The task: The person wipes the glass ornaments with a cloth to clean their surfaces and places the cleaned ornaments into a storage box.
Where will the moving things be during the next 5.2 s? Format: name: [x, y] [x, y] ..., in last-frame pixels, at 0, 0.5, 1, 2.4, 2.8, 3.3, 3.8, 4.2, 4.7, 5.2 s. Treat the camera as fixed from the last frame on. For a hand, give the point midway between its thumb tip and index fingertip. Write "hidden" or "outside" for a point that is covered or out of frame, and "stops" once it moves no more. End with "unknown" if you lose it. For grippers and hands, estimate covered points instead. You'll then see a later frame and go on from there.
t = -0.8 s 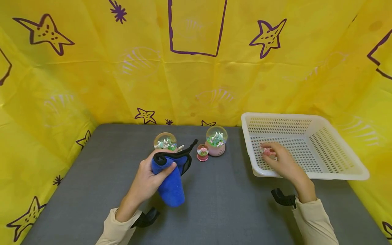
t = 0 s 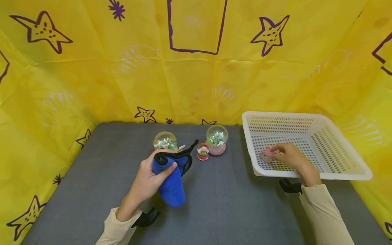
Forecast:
small pink-based snow globe: [203, 152] [203, 152] [203, 152] [203, 152] [203, 152] [203, 152] [203, 153] [203, 154] [205, 165] [207, 172]
right hand: [270, 155] [269, 157] [264, 158] [225, 156] [209, 157] [202, 157] [201, 157] [202, 159] [198, 168] [200, 177]

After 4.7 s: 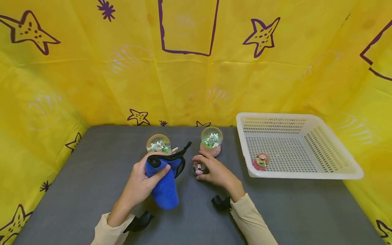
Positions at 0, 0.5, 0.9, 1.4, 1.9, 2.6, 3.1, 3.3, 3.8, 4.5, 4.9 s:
blue cloth with black trim: [165, 179] [164, 179] [164, 178] [163, 178] [162, 176] [172, 182] [172, 187] [172, 187] [172, 183] [172, 186] [173, 183]
small pink-based snow globe: [200, 168] [201, 175] [204, 176] [205, 170] [199, 167] [188, 169] [184, 172] [184, 173] [184, 171] [183, 174] [184, 168]
left hand: [165, 163] [163, 163] [163, 162] [163, 162] [161, 160] [174, 166] [178, 169] [176, 169] [175, 164] [173, 167] [171, 165]
right hand: [193, 170] [195, 180] [203, 176] [203, 173] [199, 169] [188, 171] [184, 176] [182, 177] [183, 175] [182, 178] [184, 171]

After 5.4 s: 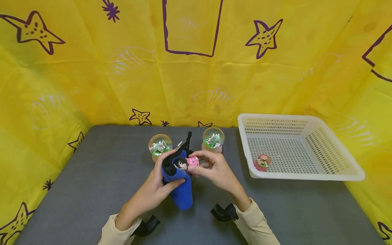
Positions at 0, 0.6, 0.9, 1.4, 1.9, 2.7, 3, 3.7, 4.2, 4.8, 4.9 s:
small pink-based snow globe: [187, 163] [190, 162] [189, 164] [186, 168] [185, 171] [185, 171] [184, 172] [185, 168] [186, 165] stops
left hand: [178, 167] [171, 162] [176, 163] [176, 165] [178, 169] [174, 165] [180, 171] [169, 164] [176, 169] stops
right hand: [187, 165] [189, 165] [189, 168] [187, 172] [186, 174] [186, 176] [186, 175] [183, 170] [184, 166] stops

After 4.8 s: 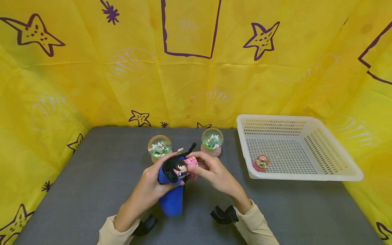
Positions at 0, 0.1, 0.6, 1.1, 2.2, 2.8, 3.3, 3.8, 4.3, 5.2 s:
blue cloth with black trim: [172, 183] [172, 184] [170, 184] [176, 183] [171, 175] [179, 185] [172, 183] [178, 184] [172, 185] [173, 185]
small pink-based snow globe: [186, 167] [185, 165] [184, 169] [188, 163] [196, 162] [190, 170] [189, 172] [190, 168] [190, 173] [190, 169]
left hand: [177, 169] [177, 169] [172, 166] [178, 166] [164, 159] [180, 169] [169, 164] [176, 166] stops
right hand: [184, 165] [184, 165] [182, 170] [182, 163] [190, 164] [181, 173] stops

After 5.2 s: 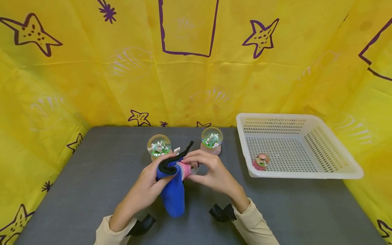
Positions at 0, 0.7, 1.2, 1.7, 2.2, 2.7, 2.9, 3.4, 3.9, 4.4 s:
blue cloth with black trim: [173, 185] [169, 177] [174, 181] [171, 185] [173, 180] [170, 185] [171, 188] [172, 186] [170, 188] [167, 189]
small pink-based snow globe: [189, 169] [191, 164] [186, 167] [185, 172] [185, 168] [185, 171] [186, 172] [186, 170] [185, 174] [184, 177]
left hand: [173, 166] [164, 158] [173, 163] [171, 166] [175, 166] [172, 165] [174, 166] [174, 168] [174, 167] [170, 167]
right hand: [182, 171] [189, 165] [182, 170] [180, 175] [181, 173] [181, 176] [182, 175] [182, 172] [181, 177] [183, 182]

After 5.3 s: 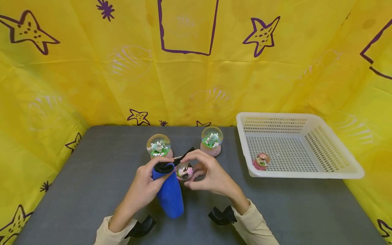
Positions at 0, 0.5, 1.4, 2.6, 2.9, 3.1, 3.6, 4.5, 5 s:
blue cloth with black trim: [169, 186] [170, 191] [170, 190] [163, 178] [163, 180] [164, 181] [166, 184] stops
small pink-based snow globe: [184, 171] [186, 174] [186, 173] [234, 146] [261, 143] [268, 145] [281, 149] [278, 157] [276, 157]
left hand: [171, 168] [176, 171] [173, 168] [158, 157] [159, 158] [161, 160] [165, 163] stops
right hand: [180, 175] [183, 180] [184, 177] [234, 150] [262, 144] [270, 145] [278, 150] [272, 157] [266, 150]

